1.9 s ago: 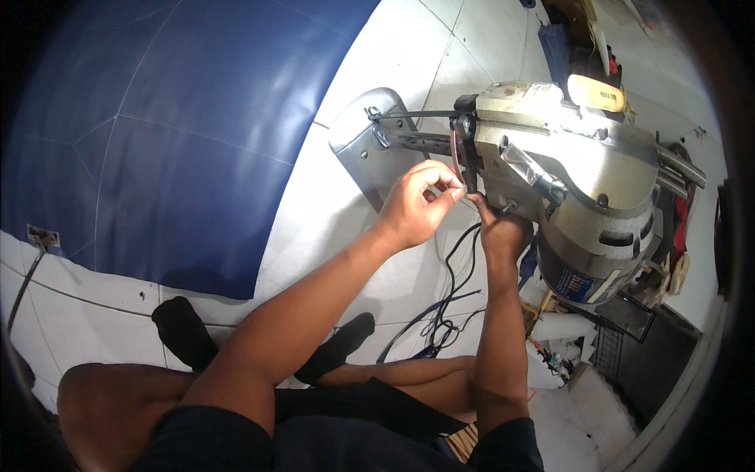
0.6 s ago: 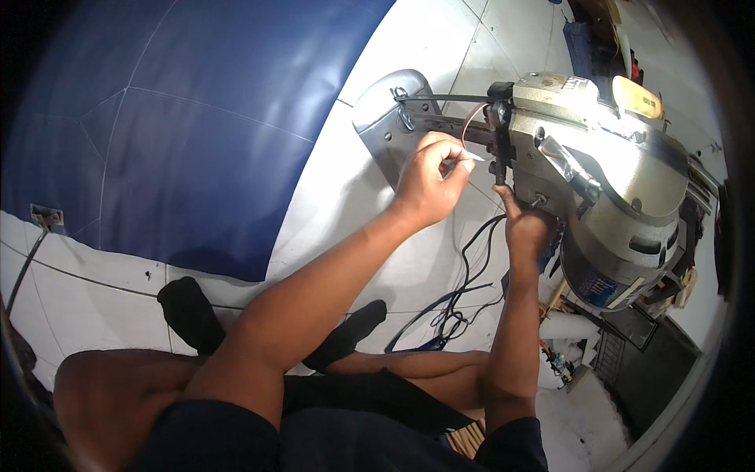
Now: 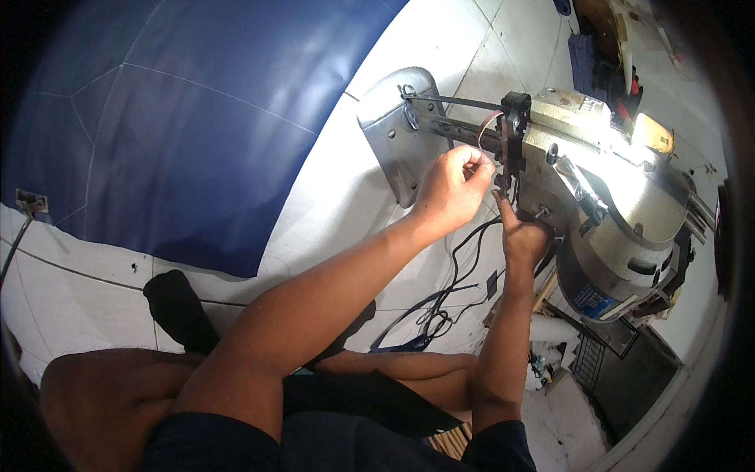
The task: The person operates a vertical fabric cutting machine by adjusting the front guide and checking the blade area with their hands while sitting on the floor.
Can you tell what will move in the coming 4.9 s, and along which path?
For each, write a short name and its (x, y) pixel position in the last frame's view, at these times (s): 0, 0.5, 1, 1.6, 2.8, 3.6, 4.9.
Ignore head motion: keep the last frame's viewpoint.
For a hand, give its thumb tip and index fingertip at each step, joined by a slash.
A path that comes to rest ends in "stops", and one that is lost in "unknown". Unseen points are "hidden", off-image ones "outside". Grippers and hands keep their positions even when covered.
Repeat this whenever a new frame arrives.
left hand: (490, 164)/(485, 169) (495, 162)/(487, 167) (496, 160)/(485, 166) (495, 163)/(486, 172) (492, 182)/(495, 170) (488, 189)/(492, 175) (487, 183)/(490, 172)

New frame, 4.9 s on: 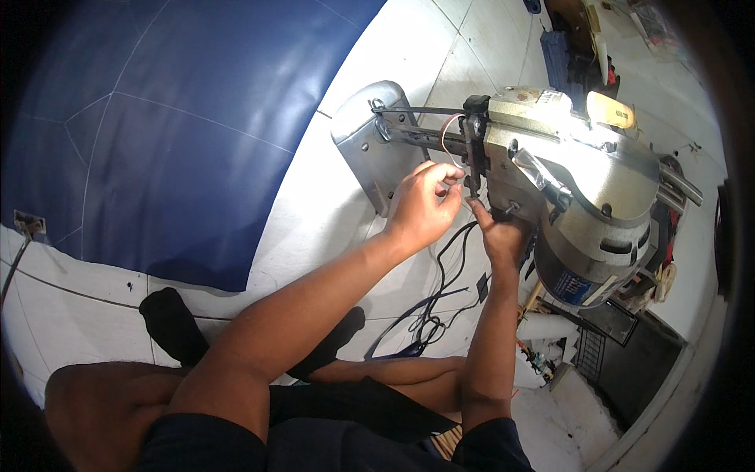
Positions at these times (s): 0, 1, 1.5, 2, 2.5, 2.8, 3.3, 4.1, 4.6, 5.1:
thin reddish-brown sharpening belt: (444, 137) (443, 135) (457, 142) (455, 147) (461, 147) (463, 152) stops
left hand: (459, 186)/(461, 175) (452, 183)/(450, 167) (463, 175)/(460, 168) (459, 181)/(455, 173) (463, 187)/(462, 186) (465, 195)/(467, 191) (467, 199)/(457, 171) (462, 172)/(462, 172) stops

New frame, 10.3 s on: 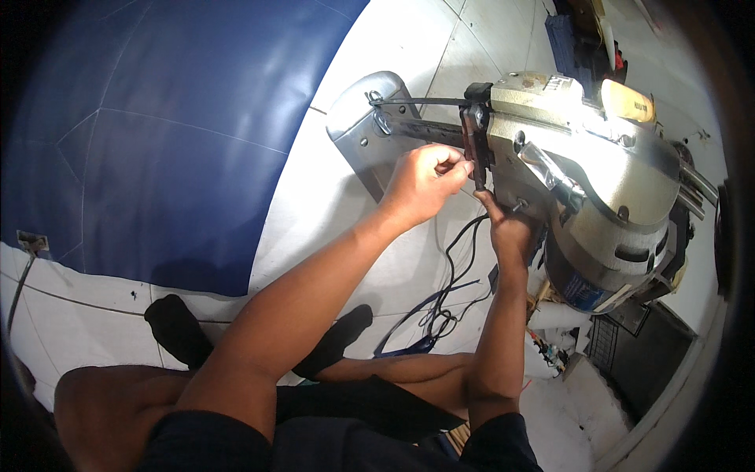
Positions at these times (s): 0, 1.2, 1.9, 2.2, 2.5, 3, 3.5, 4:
vertical fabric cutting machine: (554, 165) (566, 184) (566, 188) (564, 186) (562, 188) (557, 187) stops
thin reddish-brown sharpening belt: (473, 144) (486, 159) (489, 160) (483, 157) stops
left hand: (468, 166)/(463, 168) (476, 171)/(480, 180) stops
right hand: (476, 191)/(506, 185) (491, 205)/(515, 196) (489, 208)/(501, 208) (490, 206)/(509, 204) (494, 205)/(511, 202) (489, 209)/(508, 204) stops

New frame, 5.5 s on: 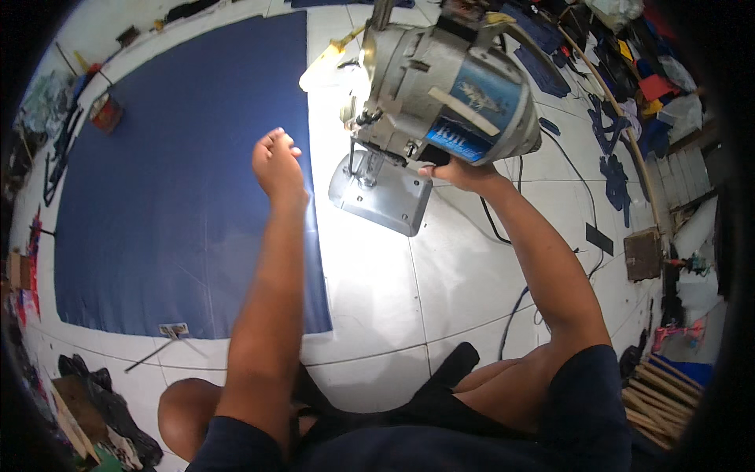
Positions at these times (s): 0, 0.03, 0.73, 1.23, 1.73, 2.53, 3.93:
left hand: (288, 135)/(289, 133) (282, 122)/(282, 121) (278, 122)/(272, 124) (339, 83)/(343, 88) (348, 84)/(345, 80) (345, 91)/(330, 74) (329, 86)/(318, 68)
right hand: (420, 172)/(431, 138) (421, 171)/(430, 135) (430, 169)/(435, 139) (446, 165)/(443, 135) (448, 166)/(449, 132) (448, 161)/(450, 132) (451, 158)/(453, 131)

